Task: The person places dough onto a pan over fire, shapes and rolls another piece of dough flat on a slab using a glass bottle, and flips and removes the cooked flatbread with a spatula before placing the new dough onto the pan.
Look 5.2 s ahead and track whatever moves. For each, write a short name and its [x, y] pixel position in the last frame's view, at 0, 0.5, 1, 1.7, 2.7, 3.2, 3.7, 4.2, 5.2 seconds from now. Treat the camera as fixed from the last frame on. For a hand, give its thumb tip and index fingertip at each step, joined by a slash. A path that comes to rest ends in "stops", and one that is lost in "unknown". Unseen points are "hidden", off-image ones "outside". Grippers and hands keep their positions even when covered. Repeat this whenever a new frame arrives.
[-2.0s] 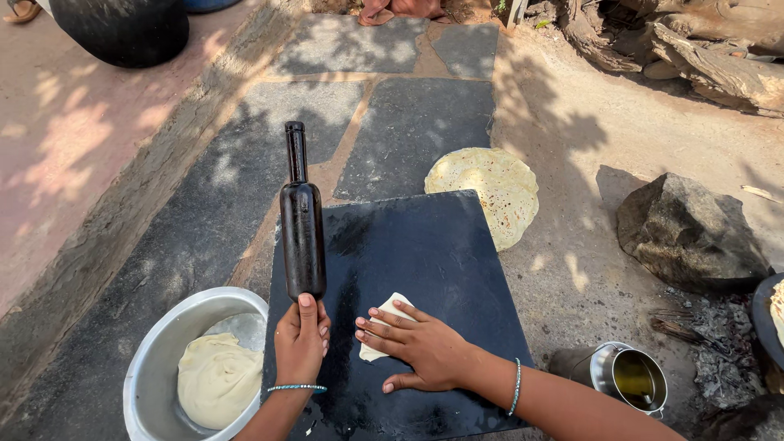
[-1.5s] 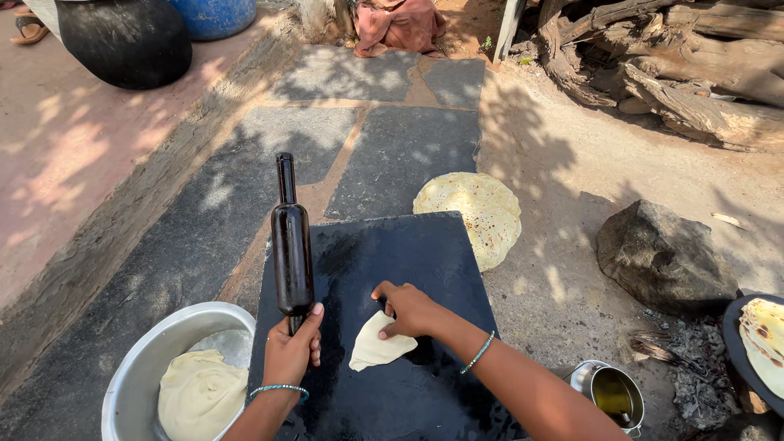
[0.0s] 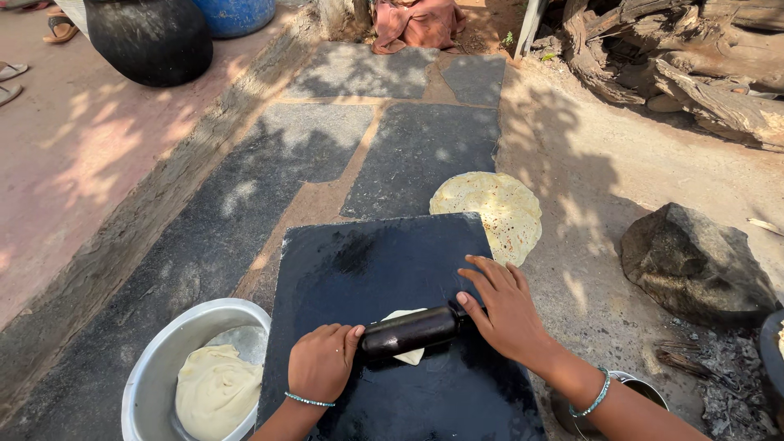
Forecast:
dark bottle-shaped rolling pin: [410, 332] [404, 337] [402, 337] [418, 373] [283, 299] [405, 338] [397, 327] [358, 341] [286, 295]
flattened piece of raw dough: [405, 336] [405, 336] [405, 336] [405, 336] [378, 345] [391, 320] [391, 320] [391, 320] [380, 325]
left hand: [359, 328]/[350, 337] [360, 329]/[330, 284] [364, 341]/[328, 289] [365, 394]/[349, 355] [258, 345]/[292, 376] [353, 323]/[344, 327] [366, 334]/[328, 274] [322, 393]/[312, 379] [266, 347]/[286, 366]
right hand: [462, 292]/[467, 279] [450, 302]/[444, 268] [451, 314]/[446, 277] [473, 378]/[463, 328] [390, 326]/[397, 317] [456, 299]/[452, 269] [451, 303]/[444, 268] [464, 272]/[453, 268] [422, 296]/[425, 299]

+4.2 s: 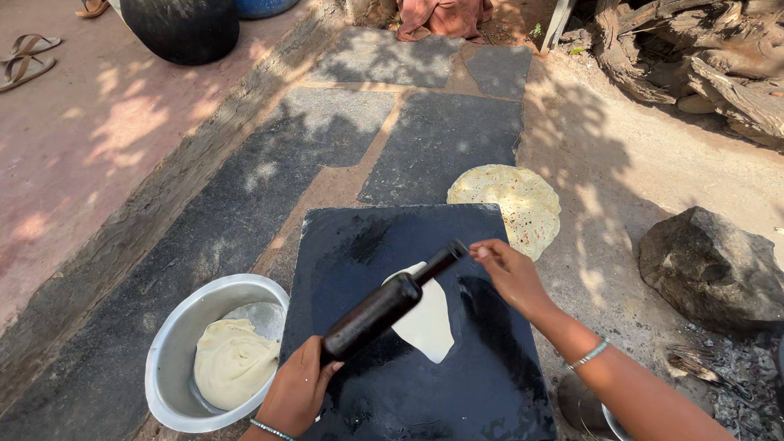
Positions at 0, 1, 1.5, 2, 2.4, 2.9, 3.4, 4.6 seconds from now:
dark bottle-shaped rolling pin: [372, 316] [304, 267] [423, 289] [427, 337] [406, 319] [451, 329] [413, 269] [407, 288]
flattened piece of raw dough: [423, 315] [404, 292] [425, 284] stops
left hand: [336, 362]/[326, 349] [284, 314]/[302, 335] [385, 265]/[374, 248] [382, 358]/[364, 297] [354, 363]/[349, 344] [410, 375]/[396, 343] [374, 270]/[351, 266] [368, 330]/[359, 308]
right hand: [480, 254]/[469, 250] [438, 275]/[440, 279] [468, 273]/[468, 243] [482, 345]/[476, 303] [440, 278]/[438, 248] [495, 307]/[478, 275] [449, 239]/[448, 210] [434, 251]/[425, 230]

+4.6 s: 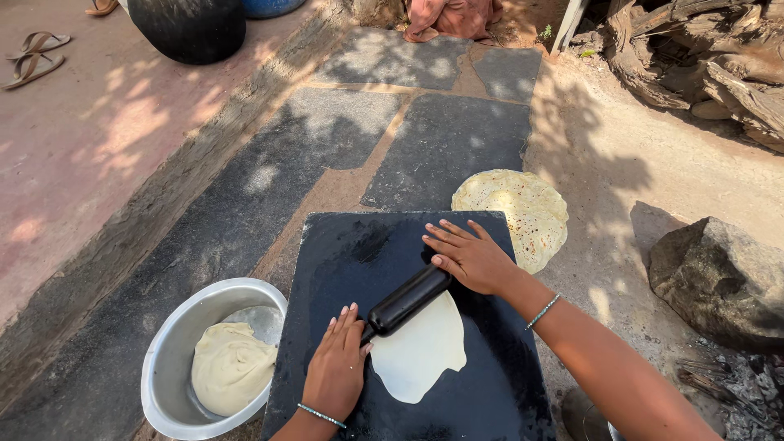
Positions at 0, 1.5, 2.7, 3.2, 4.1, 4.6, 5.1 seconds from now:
dark bottle-shaped rolling pin: [409, 299] [473, 349] [502, 345] [447, 337] [454, 337] [455, 380] [418, 265]
left hand: [368, 343]/[359, 319] [431, 388]/[407, 356] [461, 391]/[437, 363] [413, 333]/[403, 278] [417, 347]/[395, 283] [403, 384]/[399, 343] [373, 266]/[365, 302]
right hand: [437, 261]/[429, 239] [522, 337]/[502, 294] [554, 350]/[537, 296] [513, 311]/[506, 281] [508, 318]/[499, 282] [523, 369]/[521, 321] [440, 217]/[433, 202]

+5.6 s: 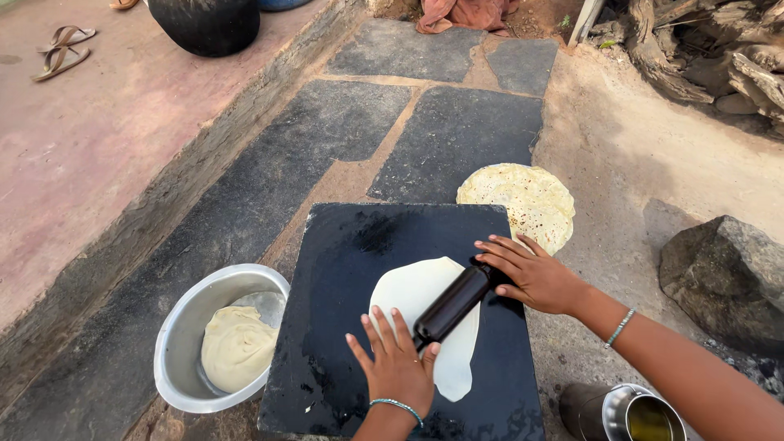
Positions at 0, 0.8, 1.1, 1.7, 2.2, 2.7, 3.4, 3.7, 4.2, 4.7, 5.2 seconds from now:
dark bottle-shaped rolling pin: [452, 304] [389, 264] [400, 274] [517, 331] [434, 244] [479, 333] [462, 300] [505, 369] [440, 355] [408, 344] [381, 379]
left hand: [432, 337]/[387, 305] [362, 286]/[337, 291] [356, 296]/[354, 317] [473, 366]/[462, 348] [402, 246]/[382, 256] [431, 339]/[397, 295] [431, 316]/[406, 270] [460, 400]/[428, 348] [389, 351]/[375, 301] [352, 355]/[353, 324] [321, 381]/[324, 340]
right hand: [491, 294]/[476, 257] [394, 218]/[386, 193] [408, 221]/[399, 205] [568, 311]/[549, 276] [466, 210]/[458, 193] [519, 334]/[510, 286] [496, 268]/[485, 243] [560, 372]/[547, 319] [491, 335]/[485, 296] [461, 347]/[456, 304] [436, 421]/[436, 363]

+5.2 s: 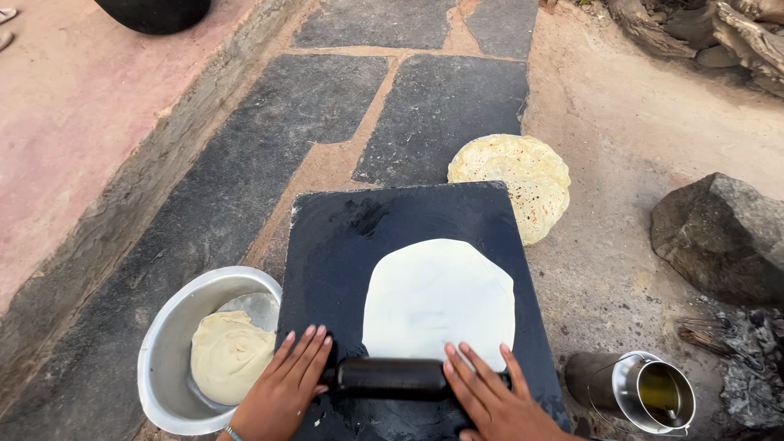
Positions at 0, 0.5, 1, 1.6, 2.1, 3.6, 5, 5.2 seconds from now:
dark bottle-shaped rolling pin: [393, 379] [410, 268] [432, 246] [467, 256] [540, 373] [452, 345] [223, 378] [223, 378]
left hand: [328, 386]/[326, 343] [361, 255]/[350, 240] [391, 215]/[376, 223] [417, 260]/[392, 243] [467, 398]/[451, 360] [373, 370]/[370, 357] [397, 350]/[388, 317] [471, 313]/[453, 257]
right hand: [457, 418]/[452, 358] [457, 268]/[470, 226] [475, 251]/[483, 215] [484, 243]/[480, 202] [607, 425]/[585, 332] [546, 360]/[536, 311] [598, 354]/[587, 344] [603, 351]/[588, 329]

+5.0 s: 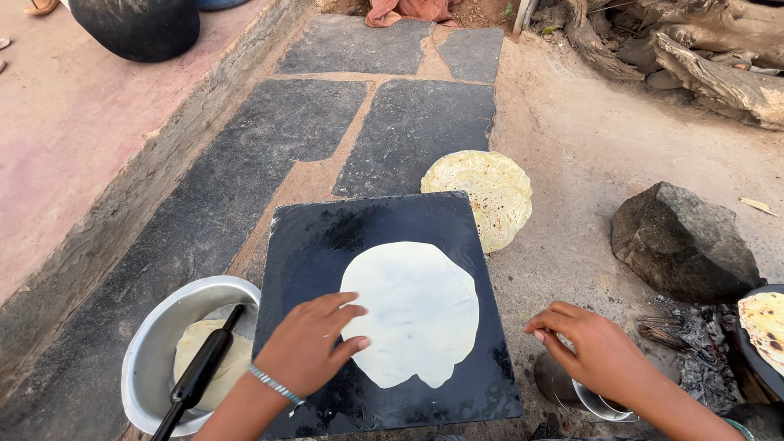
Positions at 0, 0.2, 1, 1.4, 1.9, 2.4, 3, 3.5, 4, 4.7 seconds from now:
small browned flatbread: [766, 328] [766, 328] [766, 328] [766, 328] [766, 328] [766, 328] outside outside stops
left hand: [361, 339]/[355, 311] [431, 307]/[416, 258] [431, 315]/[424, 292] [713, 341]/[691, 310] [736, 308]/[708, 309] [744, 317]/[716, 313] [739, 313]/[711, 311] [744, 324]/[709, 310] [753, 332]/[717, 322] [743, 341]/[706, 334]
right hand: [538, 338]/[531, 330] [543, 335]/[532, 317] outside outside outside outside outside outside outside outside

